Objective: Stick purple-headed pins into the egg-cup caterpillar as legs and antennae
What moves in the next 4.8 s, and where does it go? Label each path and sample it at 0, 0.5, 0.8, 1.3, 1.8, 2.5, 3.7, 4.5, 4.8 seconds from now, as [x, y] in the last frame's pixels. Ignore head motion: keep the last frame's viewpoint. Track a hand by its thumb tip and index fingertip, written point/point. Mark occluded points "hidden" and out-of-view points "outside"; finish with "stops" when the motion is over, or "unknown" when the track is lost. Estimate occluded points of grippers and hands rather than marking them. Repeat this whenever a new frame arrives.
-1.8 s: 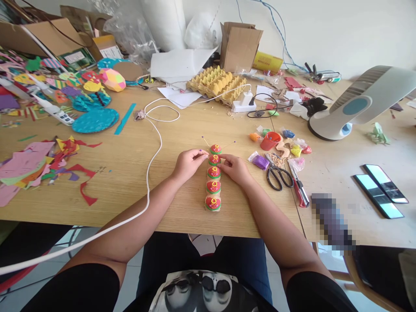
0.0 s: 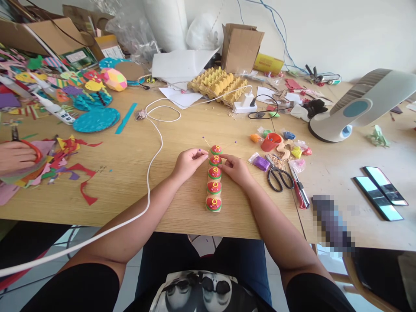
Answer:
left hand: [208, 156]/[207, 154] [208, 157]/[205, 149] [201, 152]/[194, 143] [197, 152]/[189, 144] [217, 171]/[215, 165] [201, 158]/[200, 159] [204, 160]/[204, 161] stops
right hand: [218, 165]/[217, 156] [218, 165]/[217, 156] [236, 157]/[234, 153] [248, 162]/[247, 163] [218, 171]/[215, 173] [241, 155]/[246, 152] [230, 157]/[229, 162] [225, 162]/[227, 164] [223, 164]/[225, 164]

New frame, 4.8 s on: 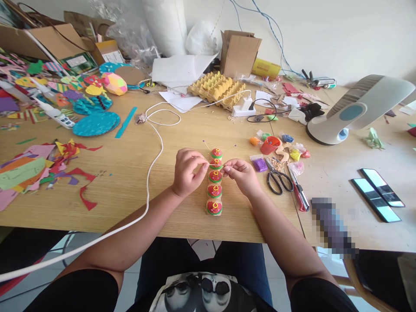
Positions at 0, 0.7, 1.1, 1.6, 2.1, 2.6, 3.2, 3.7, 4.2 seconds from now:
purple-headed pin: [213, 165] [214, 165] [215, 166] [218, 168] [233, 164] [228, 165] stops
left hand: [207, 164]/[206, 165] [209, 165]/[207, 167] [209, 165]/[206, 168] [213, 170]/[211, 172] [204, 166]/[208, 155] [214, 172]/[217, 160] stops
right hand: [224, 167]/[226, 167] [232, 161]/[227, 167] [229, 163]/[228, 168] [221, 170]/[222, 169] [233, 160]/[235, 161] [231, 164]/[230, 165] [229, 163]/[228, 164] stops

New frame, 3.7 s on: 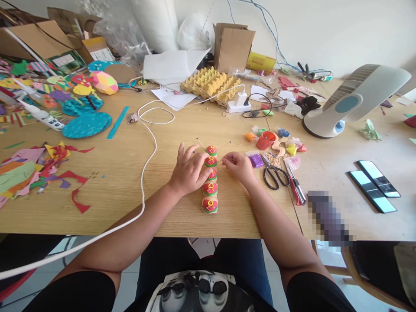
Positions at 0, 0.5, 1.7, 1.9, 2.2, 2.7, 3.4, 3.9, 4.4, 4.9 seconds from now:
left hand: [210, 170]/[210, 159] [209, 169]/[210, 159] [210, 170]/[211, 159] [210, 170]/[211, 160] [210, 170]/[211, 159] [210, 169]/[210, 157] [201, 166]/[203, 151] [205, 164]/[206, 153] [190, 158]/[186, 146] [203, 166]/[202, 156]

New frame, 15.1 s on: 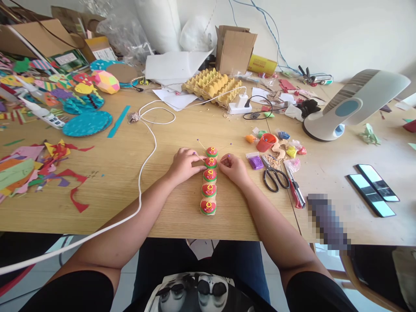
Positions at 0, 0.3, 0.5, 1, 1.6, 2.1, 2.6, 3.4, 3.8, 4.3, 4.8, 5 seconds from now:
right hand: [219, 164]/[221, 164] [219, 164]/[223, 165] [219, 164]/[222, 165] [224, 166]/[220, 166] [219, 177]/[218, 164] [217, 176]/[215, 165] [217, 176]/[216, 165] [218, 177]/[216, 166] [219, 178]/[217, 166] [219, 177]/[217, 166] [222, 175]/[220, 174] [227, 173]/[224, 172]

